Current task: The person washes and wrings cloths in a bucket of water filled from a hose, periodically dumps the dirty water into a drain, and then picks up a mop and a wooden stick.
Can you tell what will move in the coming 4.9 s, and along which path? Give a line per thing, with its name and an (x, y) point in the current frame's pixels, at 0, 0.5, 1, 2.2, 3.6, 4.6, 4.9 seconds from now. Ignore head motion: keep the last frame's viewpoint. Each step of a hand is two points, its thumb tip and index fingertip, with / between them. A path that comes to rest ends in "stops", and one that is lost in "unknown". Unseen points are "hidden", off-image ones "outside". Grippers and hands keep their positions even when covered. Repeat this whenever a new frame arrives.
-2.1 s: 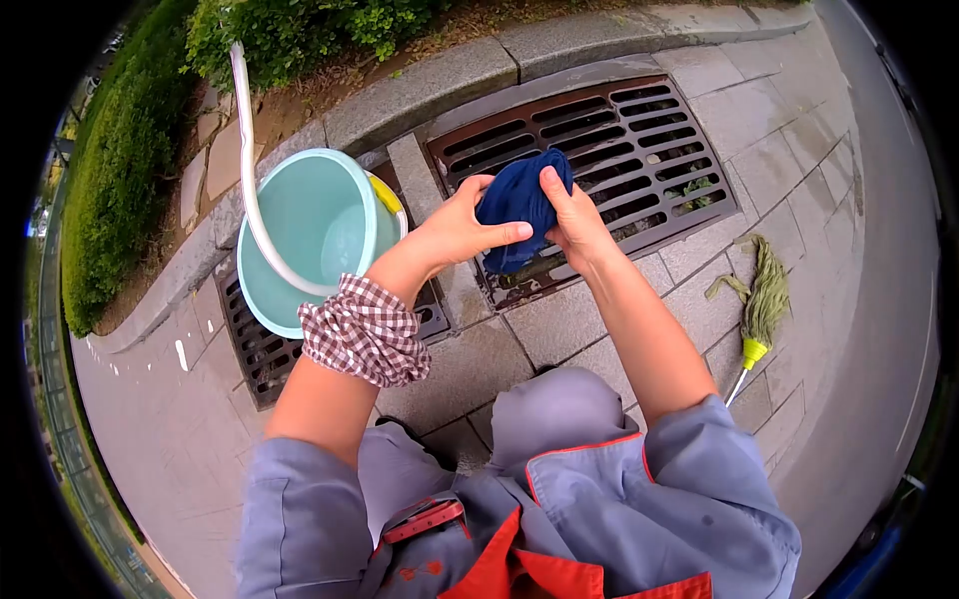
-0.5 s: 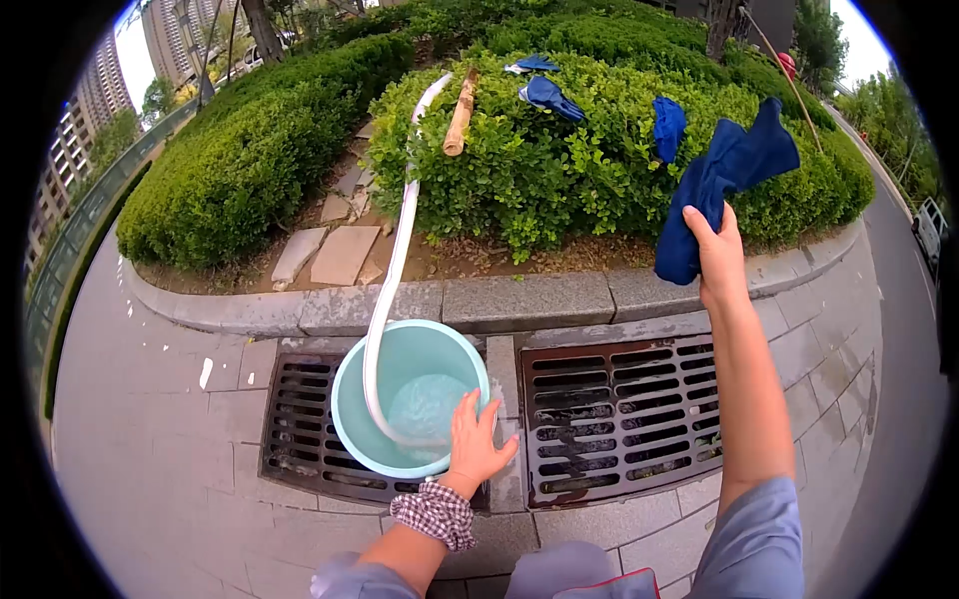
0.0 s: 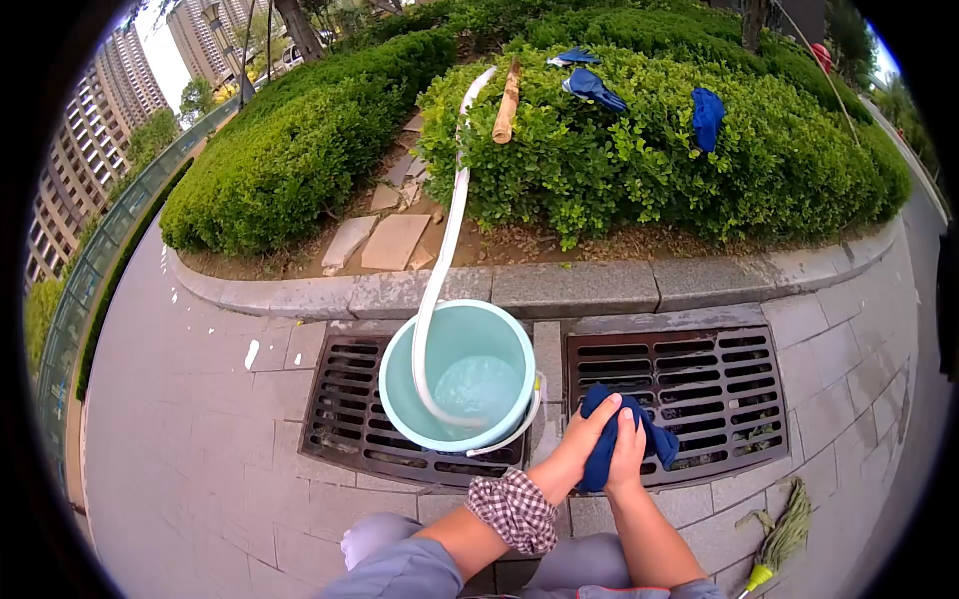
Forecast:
dark blue cloth: (617, 427) (643, 455) (672, 105) (599, 108) stops
left hand: (617, 399)/(620, 408) (552, 422)/(551, 410) (465, 396)/(472, 391) (374, 379)/(377, 376) (296, 474)/(333, 521) (298, 491)/(332, 528) (310, 486)/(336, 511)
right hand: (627, 413)/(609, 408) (638, 420)/(642, 421) (676, 194)/(698, 179) (438, 422)/(462, 414) (437, 455)/(452, 446) stops

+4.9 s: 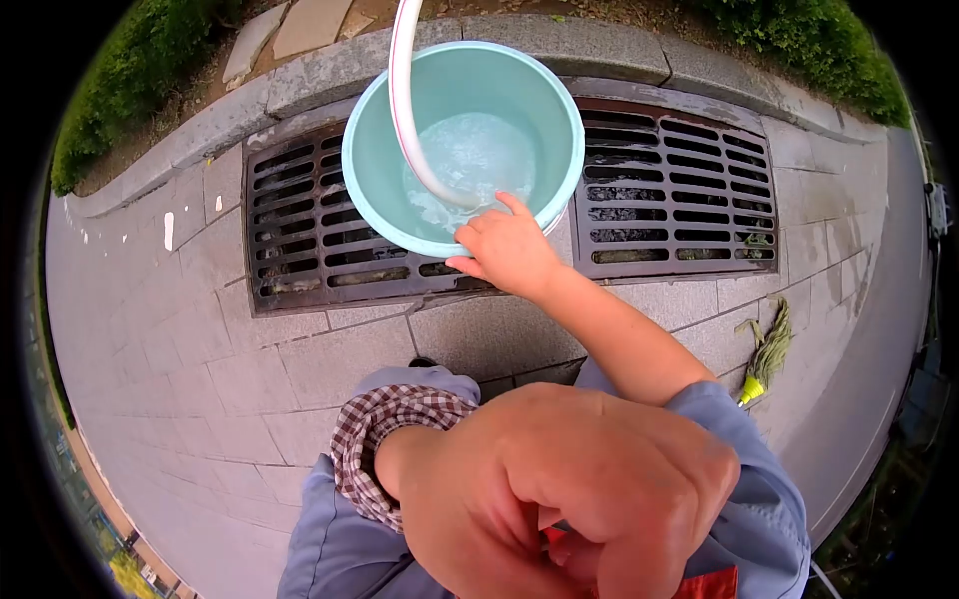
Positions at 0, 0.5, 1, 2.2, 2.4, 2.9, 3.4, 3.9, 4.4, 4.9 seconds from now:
light teal plastic bucket: (465, 148) (463, 152) (462, 141) (468, 132) (471, 133) (491, 143) (490, 154) (528, 228) (525, 216) (525, 216)
wooden stick: hidden hidden hidden hidden outside (672, 62) (654, 490) (609, 508) (599, 510) (599, 510)
green string mop with metal handle: (751, 389) (751, 389) (751, 389) (751, 389) (751, 389) (751, 389) (751, 389) (751, 389) (751, 389) (689, 431)
left hand: outside outside (511, 155)/(503, 188) (514, 187)/(501, 188) (517, 184)/(503, 185) (522, 183)/(507, 187) (520, 186)/(501, 183) (598, 241)/(579, 214) (627, 488)/(628, 480) (608, 475)/(606, 466)
right hand: (458, 262)/(474, 242) (459, 262)/(472, 243) (469, 246)/(467, 235) outside outside (674, 157)/(680, 140) (575, 558)/(587, 556) (532, 533)/(535, 533) (508, 543)/(503, 542) (559, 535)/(563, 539)

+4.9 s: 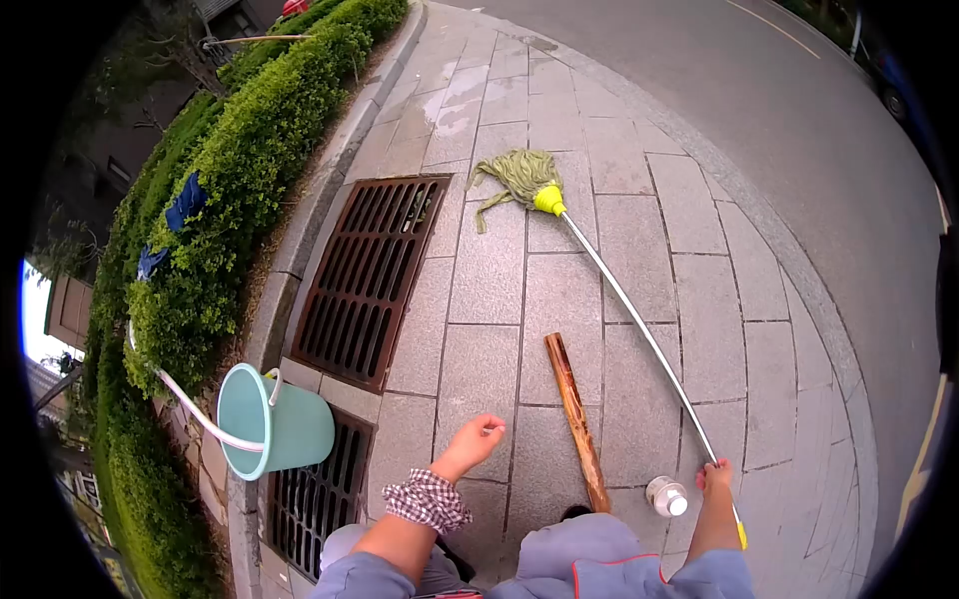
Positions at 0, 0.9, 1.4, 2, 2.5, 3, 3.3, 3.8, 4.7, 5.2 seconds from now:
wooden stick: (578, 424) (573, 432) (572, 417) (552, 339) (533, 190) (501, 239) (503, 271) (524, 177) (535, 325) (573, 244)
green string mop with metal handle: (607, 277) (386, 222) (326, 357) (310, 356) (306, 362) (308, 358) (309, 356) (311, 356) stops
left hand: (502, 430)/(501, 427) (316, 200)/(333, 216) (190, 405)/(197, 431) (209, 366)/(220, 392) (232, 369)/(244, 395) (235, 369)/(248, 395) stops
right hand: (707, 465)/(717, 459) (560, 421)/(554, 404) (584, 495)/(601, 482) (555, 450)/(564, 438) (489, 296)/(509, 281) (485, 297)/(500, 284) (524, 349)/(537, 336) (485, 256)/(505, 245) (544, 381)/(556, 374) (550, 377)/(567, 364)

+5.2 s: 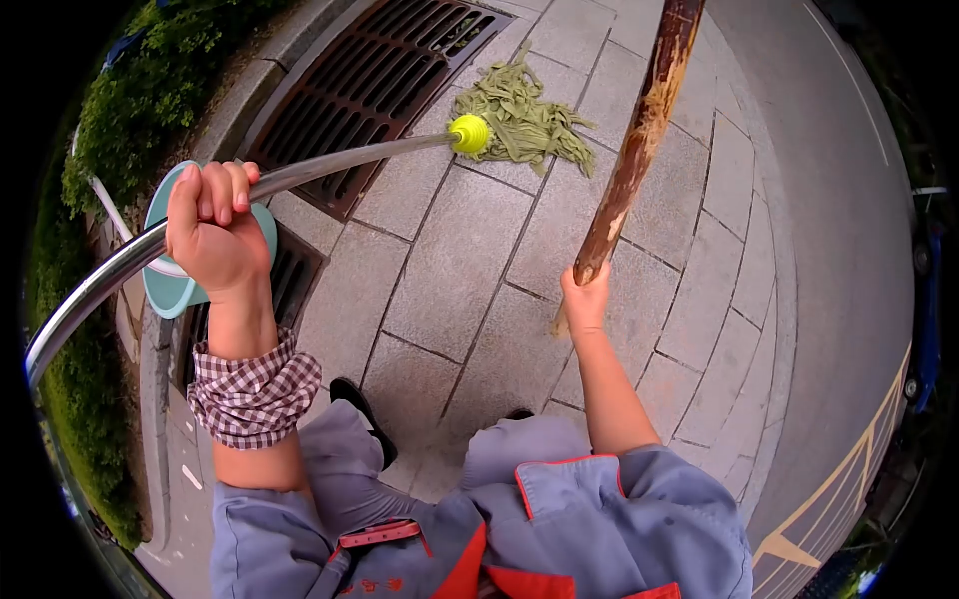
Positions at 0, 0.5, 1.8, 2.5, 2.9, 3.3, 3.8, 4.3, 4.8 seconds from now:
wooden stick: (637, 150) (709, 83) (635, 71) (611, 84) (537, 167) (631, 83) (632, 51) (550, 136) (549, 203)
right hand: (568, 272)/(589, 266) (626, 114)/(652, 113) (588, 128)/(603, 125) (567, 160)/(585, 150) (545, 247)/(553, 242) (552, 185)/(575, 177) (575, 104)/(596, 101) (550, 215)/(562, 207) (548, 270)/(560, 264)

